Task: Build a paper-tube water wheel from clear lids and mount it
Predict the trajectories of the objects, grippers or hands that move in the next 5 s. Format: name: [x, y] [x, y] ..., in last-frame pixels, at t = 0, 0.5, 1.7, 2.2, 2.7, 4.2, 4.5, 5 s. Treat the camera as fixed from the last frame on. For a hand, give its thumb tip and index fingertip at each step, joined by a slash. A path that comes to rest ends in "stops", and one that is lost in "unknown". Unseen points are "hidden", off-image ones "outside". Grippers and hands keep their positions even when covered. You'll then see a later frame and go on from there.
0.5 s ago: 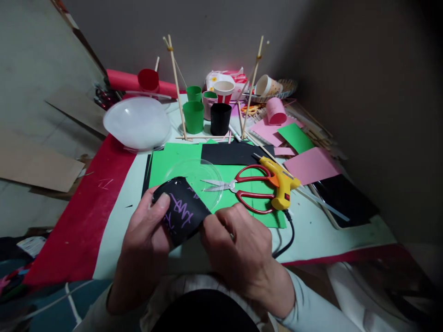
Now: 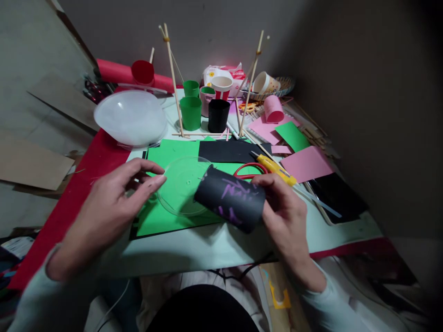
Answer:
black paper tube with purple writing: [230, 198] [259, 170] [219, 170] [217, 161] [211, 181] [201, 201] [200, 200] [206, 202]
clear round plastic lid: [186, 185] [191, 193] [181, 198] [164, 194] [161, 193] [165, 198] [166, 196] [169, 195]
left hand: [165, 174]/[165, 175] [184, 176]/[173, 170] [174, 190]/[163, 176] [156, 163]/[146, 161] [159, 167]/[158, 158] [166, 173]/[170, 170] [167, 173]/[168, 169] [167, 178]/[170, 171]
right hand: [251, 194]/[250, 194] [256, 178]/[269, 188] [221, 164]/[216, 151] [215, 163]/[212, 153] [207, 176]/[214, 181] [208, 185]/[219, 188] [214, 186]/[218, 182] [210, 189]/[222, 187]

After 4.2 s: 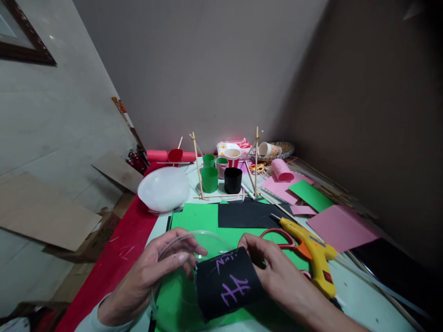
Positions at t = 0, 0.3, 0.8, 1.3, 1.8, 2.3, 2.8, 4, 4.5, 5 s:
black paper tube with purple writing: [228, 283] [228, 282] [235, 286] [244, 283] [241, 263] [253, 232] [254, 248] [260, 325] stops
clear round plastic lid: [192, 279] [194, 276] [196, 275] [195, 284] [196, 277] [216, 223] [217, 234] [224, 259] stops
left hand: [195, 250]/[197, 243] [195, 249]/[195, 242] [195, 254]/[197, 244] [197, 251]/[198, 243] [175, 226]/[188, 224] [186, 227]/[209, 224] [208, 239]/[213, 216] [210, 248]/[225, 241] [211, 252]/[229, 244] [211, 256]/[229, 242]
right hand: [235, 261]/[247, 264] [242, 264]/[245, 257] [237, 268]/[250, 264] [241, 273]/[241, 256] [233, 262]/[241, 249] [255, 234]/[259, 225] [257, 261]/[261, 251] [269, 322]/[270, 268] outside/[258, 276] [278, 321]/[251, 280]

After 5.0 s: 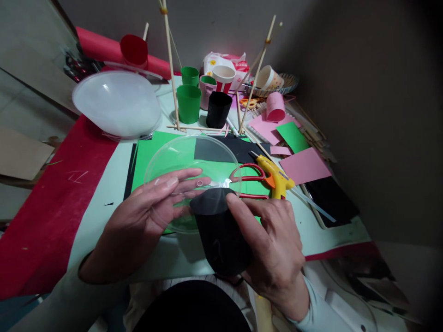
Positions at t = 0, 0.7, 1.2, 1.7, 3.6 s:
black paper tube with purple writing: [221, 232] [220, 231] [220, 228] [224, 234] [149, 199]
clear round plastic lid: [194, 183] [192, 182] [191, 181] [194, 183] [161, 158]
left hand: [181, 181]/[203, 169] [176, 172]/[193, 169] [174, 169]/[191, 168] [186, 185]/[200, 173] [134, 170]/[144, 148]
right hand: [239, 228]/[222, 199] [240, 233]/[242, 200] [249, 234]/[243, 203] [248, 230]/[237, 198] [281, 189]/[287, 181]

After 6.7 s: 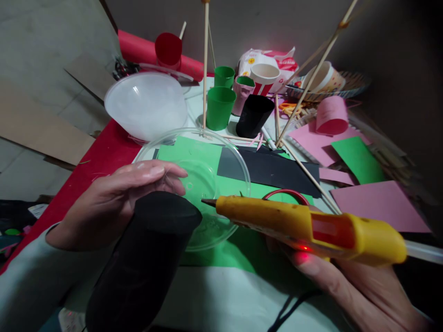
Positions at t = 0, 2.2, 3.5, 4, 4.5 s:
black paper tube with purple writing: [144, 263] [150, 261] [154, 264] [156, 263] hidden
yellow hot glue gun: [311, 231] hidden hidden hidden [307, 218]
clear round plastic lid: [193, 189] [195, 192] [199, 196] [198, 194] hidden
left hand: [164, 168]/[177, 170] [175, 169]/[190, 175] [182, 172]/[190, 179] [182, 170]/[190, 178] unknown

